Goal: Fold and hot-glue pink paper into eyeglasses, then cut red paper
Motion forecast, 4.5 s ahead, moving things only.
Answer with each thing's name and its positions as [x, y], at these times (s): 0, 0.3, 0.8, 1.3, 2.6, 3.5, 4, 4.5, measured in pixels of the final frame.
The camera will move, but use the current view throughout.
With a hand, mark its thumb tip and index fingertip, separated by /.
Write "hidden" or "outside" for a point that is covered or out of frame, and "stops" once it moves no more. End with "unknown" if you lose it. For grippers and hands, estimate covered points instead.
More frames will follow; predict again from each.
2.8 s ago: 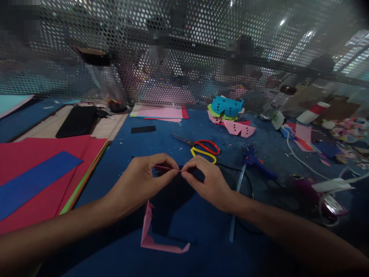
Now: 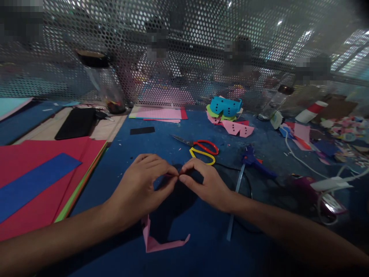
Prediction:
pink paper eyeglasses: [146, 225] [147, 224] [146, 224] [146, 226] [144, 227] [142, 227] [141, 215] [137, 207]
left hand: [175, 176]/[178, 179] [175, 176]/[178, 178] [175, 176]/[177, 178] [174, 175]/[178, 176] [173, 176]/[179, 177] [173, 175]/[179, 175] [166, 166]/[169, 165] [159, 158]/[160, 157]
right hand: [181, 177]/[181, 175] [181, 178]/[182, 175] [182, 177]/[182, 177] [182, 178]/[181, 178] [187, 178]/[182, 178] [183, 175]/[183, 178] [191, 169]/[186, 167] [169, 242]/[171, 227]

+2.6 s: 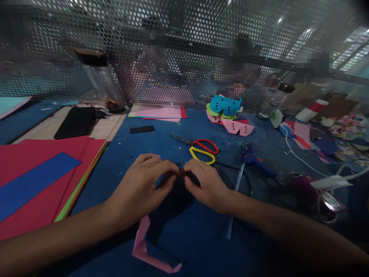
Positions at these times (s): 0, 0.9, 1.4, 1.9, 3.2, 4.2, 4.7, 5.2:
pink paper eyeglasses: [144, 226] [142, 226] [140, 214] [137, 206] [152, 182] [159, 185] [161, 185] [163, 184]
left hand: [173, 175]/[179, 175] [173, 174]/[179, 174] [166, 165]/[169, 164] [159, 157]/[160, 156] [137, 157]/[142, 153] [142, 163]/[148, 156] [145, 167]/[148, 160] [146, 168]/[148, 160]
right hand: [187, 177]/[182, 177] [183, 174]/[183, 177] [191, 168]/[186, 166] [169, 241]/[170, 226] [194, 162]/[194, 161] [187, 167]/[193, 163] stops

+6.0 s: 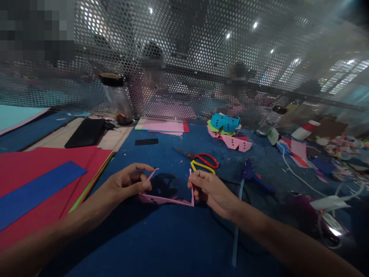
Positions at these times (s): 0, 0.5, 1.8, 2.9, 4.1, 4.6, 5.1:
pink paper eyeglasses: [165, 200] [165, 201] [165, 185] [214, 125] [223, 110] [220, 109] hidden
left hand: [150, 181]/[153, 171] [153, 180]/[154, 170] [146, 167]/[149, 168] [139, 166]/[139, 158] [139, 165]/[140, 160] [140, 166]/[143, 161] [141, 166]/[143, 162]
right hand: [190, 176]/[191, 185] [190, 177]/[193, 187] [189, 187]/[182, 183] [237, 129]/[232, 129] [229, 109]/[231, 108] [226, 105]/[228, 102] unknown

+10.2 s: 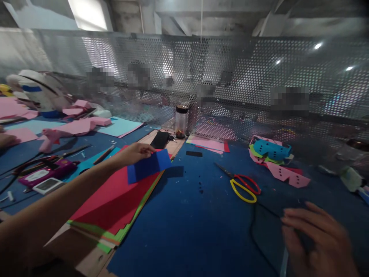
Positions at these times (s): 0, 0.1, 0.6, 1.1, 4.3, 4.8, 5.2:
blue paper strip: [149, 165] [162, 157] [179, 154] stops
red paper sheet: [112, 196] [112, 196] [112, 196] [112, 196] [213, 152] [220, 203] [221, 213]
left hand: [153, 155]/[156, 154] [164, 148]/[168, 147] [168, 154]/[170, 148] [118, 234]/[134, 190] [158, 221]/[167, 211] [215, 270]/[225, 266] [218, 270]/[231, 267]

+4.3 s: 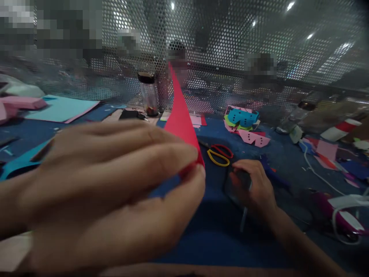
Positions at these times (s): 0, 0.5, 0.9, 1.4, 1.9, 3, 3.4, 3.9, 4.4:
red paper sheet: [182, 123] [175, 167] [181, 174] [191, 167] [191, 163] [174, 191] [173, 179] [174, 173] [173, 172]
left hand: [130, 205]/[142, 193] [190, 229]/[199, 224] [192, 229]/[205, 222] [147, 174]/[154, 169] [153, 161]/[157, 156] [178, 244]/[201, 238] [194, 227]/[208, 198] [195, 225]/[206, 192] [192, 217]/[201, 194]
right hand: [233, 174]/[234, 166] [223, 187]/[223, 173] [212, 202]/[201, 200] [227, 185]/[218, 184] [233, 184]/[241, 173] [216, 211]/[216, 213] [216, 194]/[215, 191] [216, 198]/[215, 196] [217, 200]/[215, 196]

